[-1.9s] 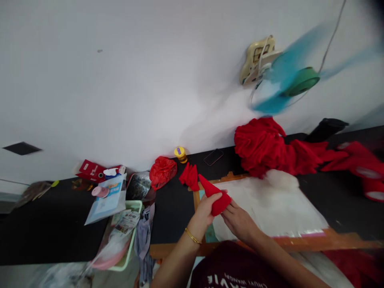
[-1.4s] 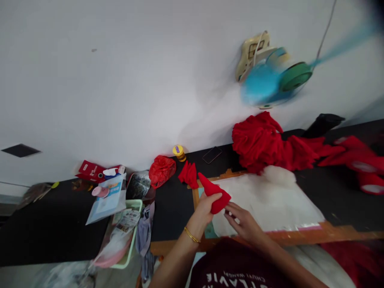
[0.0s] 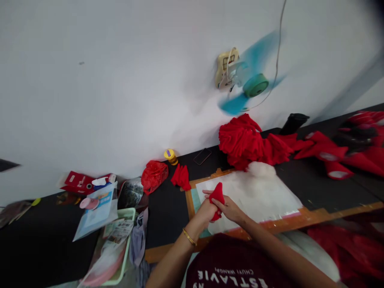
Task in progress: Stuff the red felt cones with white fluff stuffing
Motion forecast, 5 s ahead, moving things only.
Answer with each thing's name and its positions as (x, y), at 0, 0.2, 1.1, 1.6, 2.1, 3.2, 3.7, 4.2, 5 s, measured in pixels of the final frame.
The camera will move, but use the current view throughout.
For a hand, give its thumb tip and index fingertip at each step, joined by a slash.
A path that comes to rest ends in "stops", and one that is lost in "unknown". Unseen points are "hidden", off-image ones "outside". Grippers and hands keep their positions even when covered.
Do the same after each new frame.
red felt cone: hidden hidden hidden hidden hidden (193, 188) (186, 211) (199, 215) (209, 200)

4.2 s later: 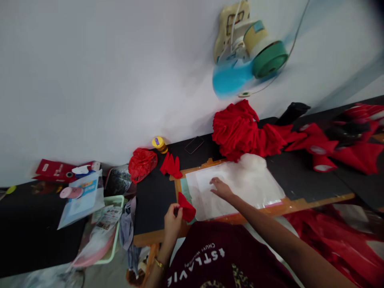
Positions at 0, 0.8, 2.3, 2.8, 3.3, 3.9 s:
red felt cone: (186, 208) (197, 194) (197, 194) (186, 196) (191, 202) (193, 205)
left hand: (181, 208)/(181, 208) (196, 193)/(197, 192) (186, 191)/(178, 179) (182, 186)/(175, 178) (176, 191)/(178, 185) (180, 190)/(182, 186)
right hand: (215, 189)/(211, 184) (203, 196)/(200, 197) (197, 191)/(191, 184) (191, 205)/(188, 209) (199, 211)/(190, 207) (199, 214)/(187, 205)

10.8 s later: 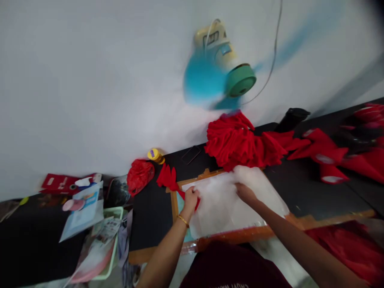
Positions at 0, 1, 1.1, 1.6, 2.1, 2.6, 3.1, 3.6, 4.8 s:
red felt cone: (190, 198) (189, 202) (189, 202) (189, 202) (184, 203) (177, 204) (175, 204) (171, 204) (163, 211)
wad of white fluff: (227, 184) (222, 195) (222, 196) (193, 195) (193, 201) (192, 207) (193, 204) (190, 198) (180, 203)
left hand: (200, 190)/(200, 189) (219, 198)/(217, 195) (221, 196)/(219, 193) (193, 192)/(191, 189) unknown
right hand: (236, 189)/(233, 186) (229, 195)/(225, 196) (229, 197)/(225, 198) (226, 193)/(224, 181) (206, 199)/(205, 202) (203, 199)/(205, 201) (198, 202)/(196, 200) (200, 199)/(197, 191) (187, 184)/(186, 185)

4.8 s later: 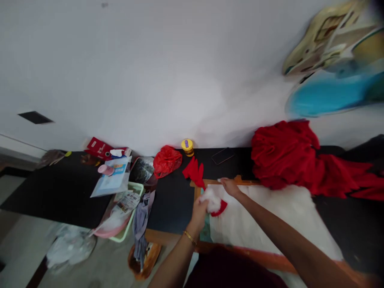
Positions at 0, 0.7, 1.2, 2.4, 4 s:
red felt cone: (218, 206) (218, 206) (218, 206) (241, 211) (275, 240)
wad of white fluff: (212, 200) (226, 206) (240, 227) (232, 214) hidden
left hand: (211, 199)/(208, 196) (229, 208)/(226, 201) (233, 229)/(231, 218) (229, 204)/(232, 205) (237, 224)/(238, 217)
right hand: (218, 183)/(216, 184) (233, 214)/(238, 194) (250, 233)/(238, 219) (236, 219)/(231, 210) (238, 210)/(234, 212)

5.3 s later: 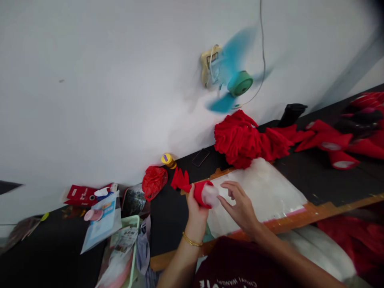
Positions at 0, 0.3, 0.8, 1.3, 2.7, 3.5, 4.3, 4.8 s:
wad of white fluff: (211, 196) (212, 190) (213, 193) (219, 196) (208, 195) hidden hidden hidden
left hand: (193, 184)/(201, 184) (193, 183)/(198, 180) (196, 184)/(200, 180) (199, 186)/(204, 185) (202, 186)/(204, 189) unknown
right hand: (219, 197)/(216, 188) (213, 198)/(205, 194) (209, 208)/(201, 206) (207, 208)/(208, 212) (213, 202)/(209, 206) (211, 192)/(209, 190) (211, 196)/(215, 205) (210, 202)/(211, 208)

